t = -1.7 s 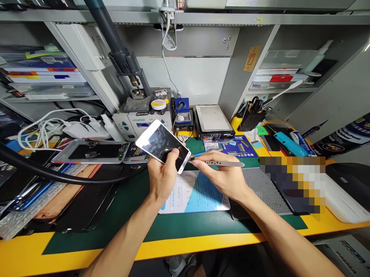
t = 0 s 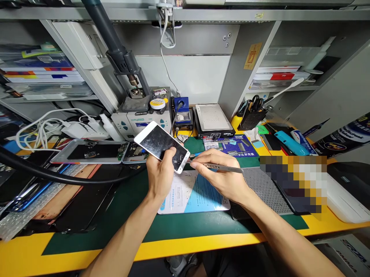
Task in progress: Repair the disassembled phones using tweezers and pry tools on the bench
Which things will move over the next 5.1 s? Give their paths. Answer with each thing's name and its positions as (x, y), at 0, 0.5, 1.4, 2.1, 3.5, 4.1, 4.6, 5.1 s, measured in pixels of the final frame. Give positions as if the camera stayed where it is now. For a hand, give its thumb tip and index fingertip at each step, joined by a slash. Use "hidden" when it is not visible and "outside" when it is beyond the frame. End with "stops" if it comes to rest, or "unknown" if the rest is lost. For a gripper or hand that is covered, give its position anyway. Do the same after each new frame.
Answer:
white smartphone: (162, 147) (161, 147) (163, 147) (162, 146) (183, 144) (183, 178) (179, 164) (185, 169)
metal tweezers: (216, 167) (214, 171) (219, 165) (219, 164) (221, 143) (215, 151) (240, 139) (235, 154)
left hand: (174, 148)/(174, 146) (174, 147)/(175, 145) (178, 147)/(181, 144) (177, 148)/(180, 143) (156, 134)/(188, 130) (186, 154)/(205, 184) (174, 140)/(196, 149) (175, 141)/(201, 149)
right hand: (194, 165)/(192, 166) (195, 169)/(190, 164) (196, 163)/(193, 164) (196, 163)/(193, 164) (205, 151)/(215, 161) (201, 156)/(209, 168) (231, 126)/(220, 145) (212, 148)/(209, 148)

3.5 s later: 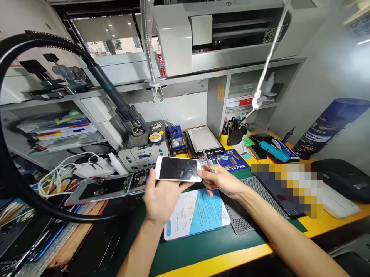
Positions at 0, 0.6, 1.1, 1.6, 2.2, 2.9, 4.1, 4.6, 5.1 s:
white smartphone: (178, 169) (183, 199) (178, 187) (183, 190) (187, 192) (187, 193) (189, 196) (188, 198) (188, 199)
metal tweezers: (209, 163) (206, 170) (222, 157) (218, 171) (211, 192) (213, 193) (212, 191) (220, 181) (220, 180)
left hand: (157, 165)/(181, 157) (183, 176)/(202, 201) (171, 166)/(190, 171) (172, 167)/(194, 170) (173, 172)/(186, 165) (173, 172)/(187, 166) (176, 172)/(188, 165) (183, 172)/(198, 172) (184, 172)/(199, 170)
right hand: (197, 172)/(207, 179) (194, 176)/(204, 186) (213, 149)/(210, 164) (200, 169)/(199, 169) (194, 186)/(191, 180) (195, 187)/(191, 182) (196, 183)/(189, 181) (197, 179)/(197, 179) (199, 178)/(199, 178)

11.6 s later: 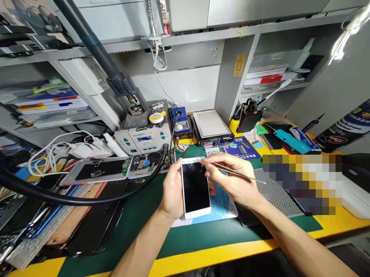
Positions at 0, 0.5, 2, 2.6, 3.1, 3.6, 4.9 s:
white smartphone: (195, 187) (196, 187) (197, 188) (197, 187) (197, 187) (197, 187) (183, 117)
metal tweezers: (233, 172) (232, 174) (235, 172) (238, 174) (238, 174) (237, 173) (279, 158)
left hand: (184, 159)/(204, 157) (185, 159)/(205, 157) (185, 160)/(203, 158) (185, 161)/(201, 156) (186, 160)/(200, 155) (185, 161)/(199, 156) (179, 112)/(181, 101)
right hand: (207, 167)/(205, 164) (207, 168)/(202, 164) (207, 168)/(205, 166) (211, 167)/(208, 167) (210, 167)/(207, 167) (210, 168)/(206, 167) (234, 132)/(234, 114)

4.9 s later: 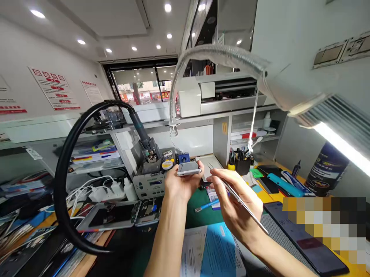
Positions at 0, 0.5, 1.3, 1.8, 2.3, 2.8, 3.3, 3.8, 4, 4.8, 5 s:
metal tweezers: (238, 199) (224, 208) (225, 204) (230, 199) (231, 199) (230, 197) stops
left hand: (185, 165)/(187, 157) (181, 161)/(191, 158) (179, 164)/(190, 158) (183, 165)/(194, 161) stops
right hand: (216, 182)/(213, 175) (211, 198)/(207, 187) (210, 188)/(210, 183) (214, 184)/(211, 184) (214, 183)/(211, 183) (217, 182)/(212, 185) (217, 182)/(213, 184) (216, 181)/(214, 181) (216, 182)/(214, 182) (213, 185)/(211, 180) (212, 185)/(211, 181)

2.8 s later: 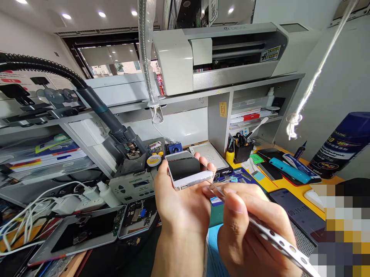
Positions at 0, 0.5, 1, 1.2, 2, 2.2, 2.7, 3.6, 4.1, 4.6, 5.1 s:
metal tweezers: (266, 233) (267, 232) (264, 225) (267, 228) (264, 227) (263, 226) (263, 224) (264, 224) (264, 221) (264, 221) (272, 221)
right hand: (231, 196)/(224, 205) (229, 195)/(227, 206) (228, 193)/(229, 200) (229, 194)/(231, 203) (221, 196)/(223, 197) (221, 196)/(223, 197) (221, 195)/(223, 197) (226, 195)/(226, 198) (226, 194)/(228, 195) (228, 194)/(228, 194) (230, 194)/(230, 196)

